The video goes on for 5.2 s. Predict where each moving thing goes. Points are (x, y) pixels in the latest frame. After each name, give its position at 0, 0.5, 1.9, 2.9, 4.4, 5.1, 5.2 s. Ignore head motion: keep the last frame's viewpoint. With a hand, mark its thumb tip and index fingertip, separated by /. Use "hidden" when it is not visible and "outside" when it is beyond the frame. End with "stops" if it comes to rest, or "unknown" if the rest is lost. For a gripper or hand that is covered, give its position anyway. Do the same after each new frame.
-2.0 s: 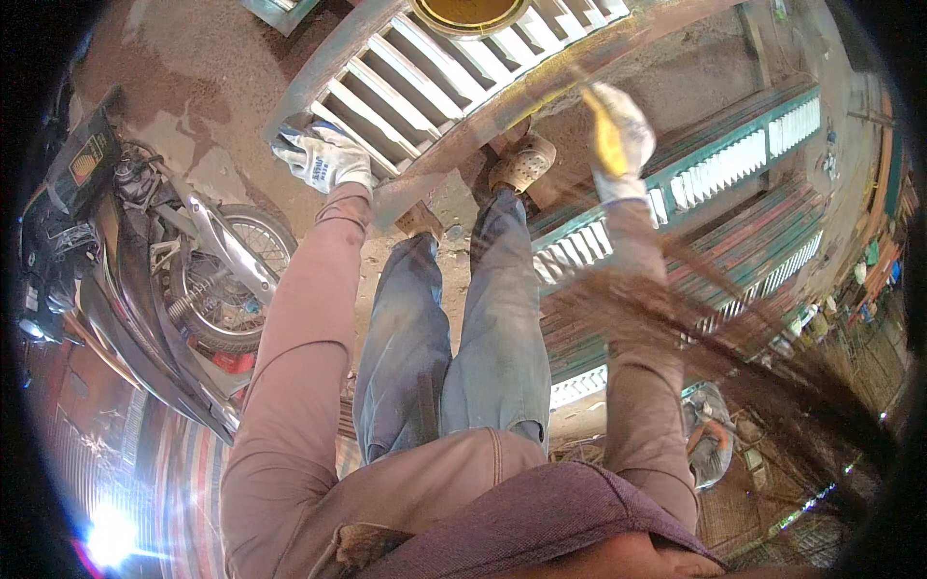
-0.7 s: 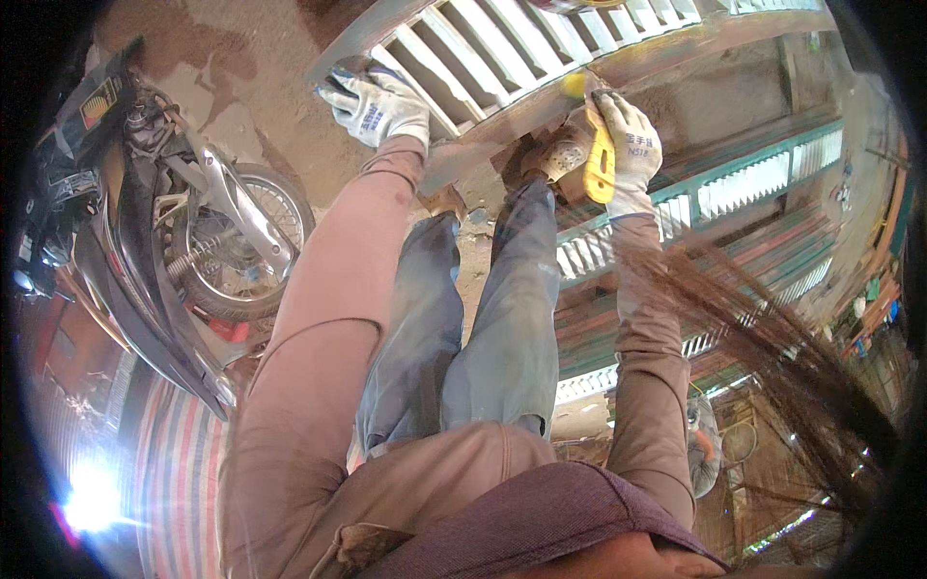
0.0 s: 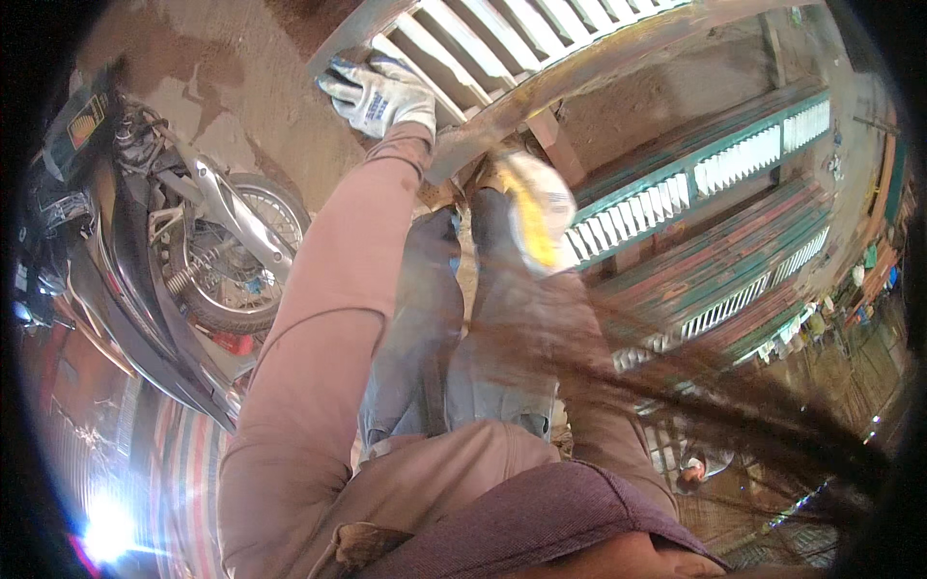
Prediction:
yellow-handled putty knife: (524, 214) (521, 180) (604, 144) (561, 179) (495, 224) (503, 208) (485, 202)
right hand: (510, 176)/(511, 161) (573, 142)/(562, 136) (588, 121)/(596, 117) (554, 148)/(548, 131) (488, 194)/(487, 179) (499, 182)/(490, 157) (492, 175)/(482, 150)

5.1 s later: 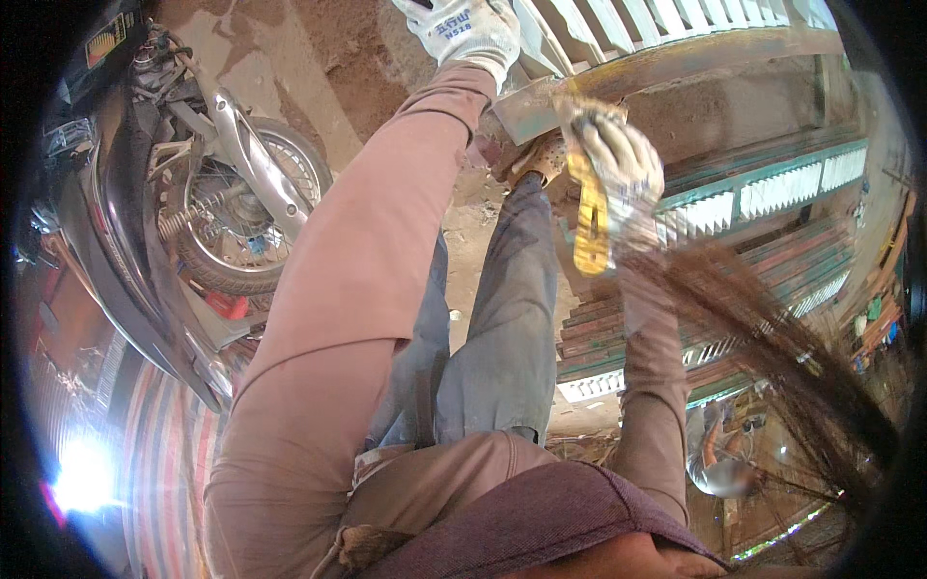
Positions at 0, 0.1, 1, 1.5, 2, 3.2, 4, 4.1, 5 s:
yellow-handled putty knife: (587, 185) (561, 176) (561, 204) (545, 189) (575, 192) (579, 216) (562, 210) (518, 208) (498, 170)
left hand: outside outside (433, 287)/(424, 260) (430, 258)/(420, 248) (437, 260)/(427, 251) (411, 244)/(401, 233) (390, 215)/(379, 205) (390, 211)/(379, 201) (352, 183)/(337, 172)
right hand: (585, 155)/(583, 124) (573, 148)/(568, 117) (556, 166)/(560, 145) (540, 166)/(528, 138) (569, 166)/(568, 135) (564, 178)/(557, 152) (561, 176)/(570, 158) (532, 190)/(538, 170) (512, 143)/(531, 116)

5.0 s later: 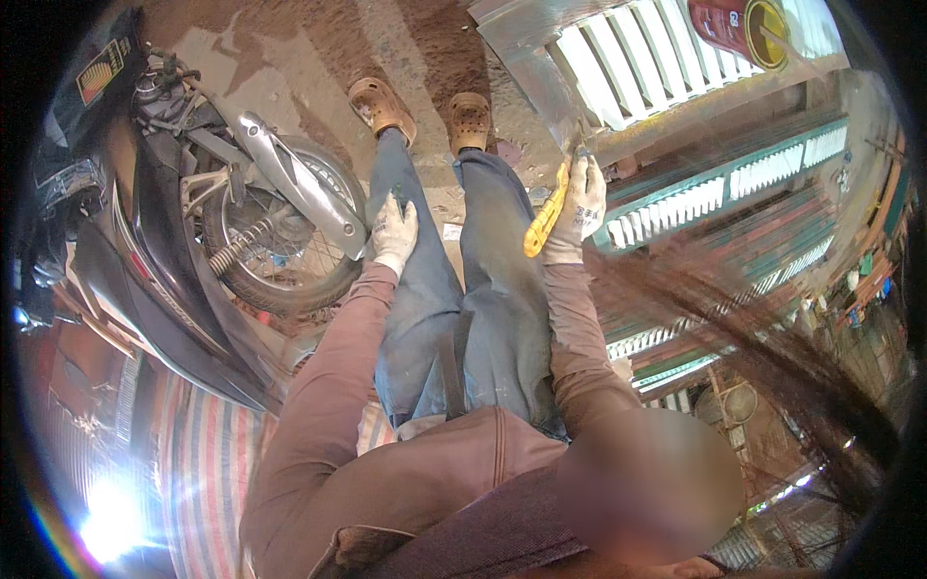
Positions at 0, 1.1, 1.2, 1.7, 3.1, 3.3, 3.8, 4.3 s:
yellow-handled putty knife: (558, 195) (557, 156) (550, 154) (447, 140) (516, 190) (461, 138) (445, 128) (452, 132)
left hand: (410, 201)/(389, 190) (287, 136)/(284, 124) (284, 131)/(282, 120) (318, 8)/outside outside outside stops
right hand: (566, 172)/(583, 153) (555, 155)/(566, 155) (550, 150)/(562, 150) (471, 120)/(496, 106) (530, 175)/(544, 179) (496, 141)/(510, 143) (464, 136)/(491, 128) (470, 130)/(499, 124)

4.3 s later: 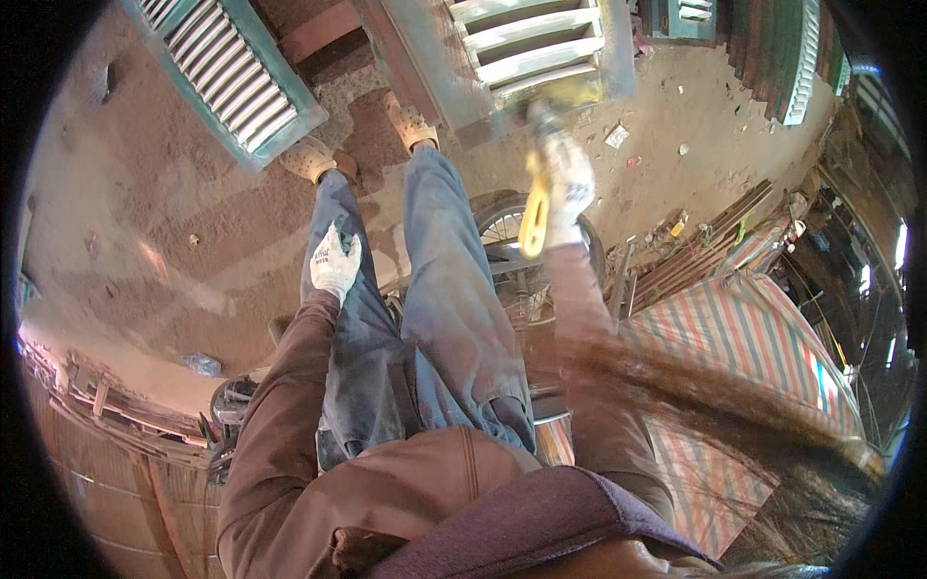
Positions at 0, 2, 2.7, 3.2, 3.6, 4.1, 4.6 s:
yellow-handled putty knife: (539, 181) (550, 188) (531, 174) (489, 207) (489, 175) (410, 154) outside
left hand: (355, 238)/(336, 220) (300, 226)/(279, 200) unknown
right hand: (544, 162)/(548, 137) (557, 153)/(572, 142) (523, 150)/(514, 134) (463, 192)/(464, 181) (455, 158)/(464, 141) (372, 122)/(385, 112) outside

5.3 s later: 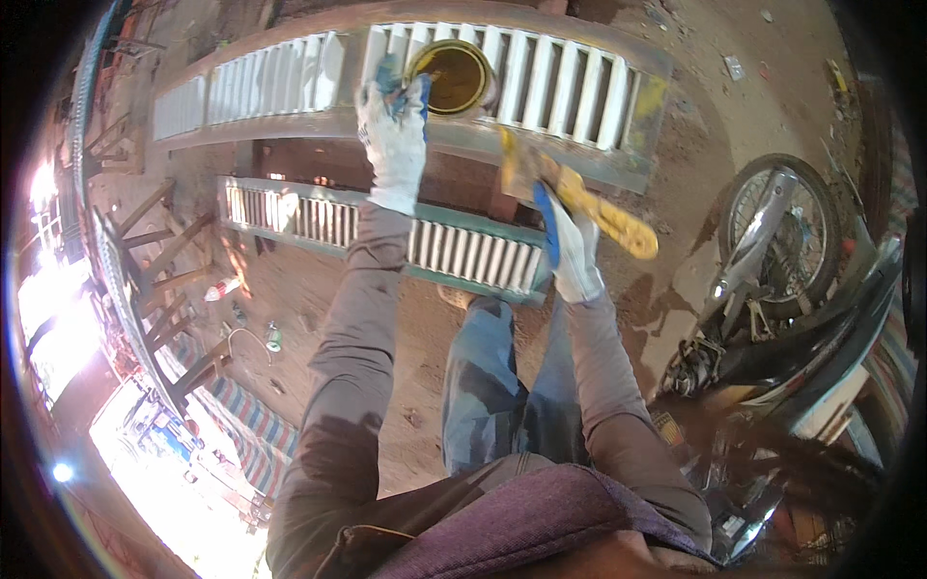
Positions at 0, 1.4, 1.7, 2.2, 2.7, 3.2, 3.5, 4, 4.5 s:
yellow-handled putty knife: (571, 191) (599, 218) (669, 217) (594, 224) (595, 224) (592, 206) (554, 199) (535, 220) (530, 213)
wooden stirring stick: (407, 85) (461, 114) stops
left hand: (424, 86)/(383, 72) (393, 90)/(345, 103) (406, 92)/(379, 103) (393, 98)/(371, 114) (385, 112)/(365, 132) (396, 100)/(372, 118) (397, 97)/(394, 111) (404, 87)/(397, 114) (409, 94)/(395, 111)
right hand: (546, 192)/(548, 172) (607, 205)/(608, 186) (654, 212)/(660, 204) (604, 211)/(603, 191) (602, 215)/(614, 196) (600, 205)/(607, 185) (568, 196)/(574, 176) (536, 198)/(536, 183) (532, 198)/(534, 179)

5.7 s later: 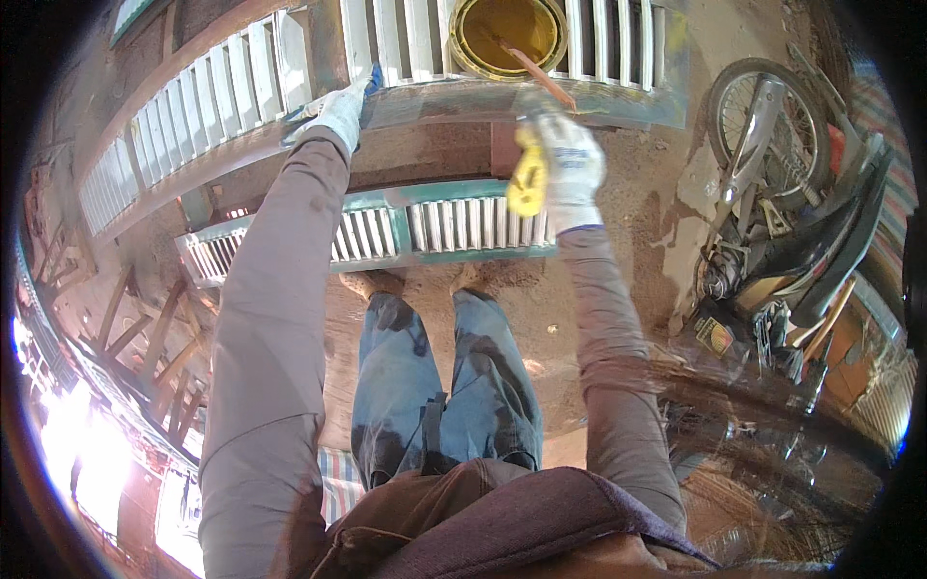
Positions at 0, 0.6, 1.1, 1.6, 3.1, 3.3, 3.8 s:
yellow-handled putty knife: (530, 156) (563, 173) (559, 189) (571, 164) (550, 147) (543, 163) (585, 136)
left hand: (372, 71)/(355, 92) (380, 69)/(366, 92) (373, 66)/(355, 83) (372, 70)/(348, 96) (373, 59)/(346, 88) (380, 54)/(360, 83) (386, 52)/(363, 86)
right hand: (540, 145)/(537, 120) (557, 149)/(553, 126) (555, 167)/(543, 148) (568, 142)/(561, 118) (549, 116)/(534, 94) (545, 136)/(529, 115) (578, 117)/(569, 96)

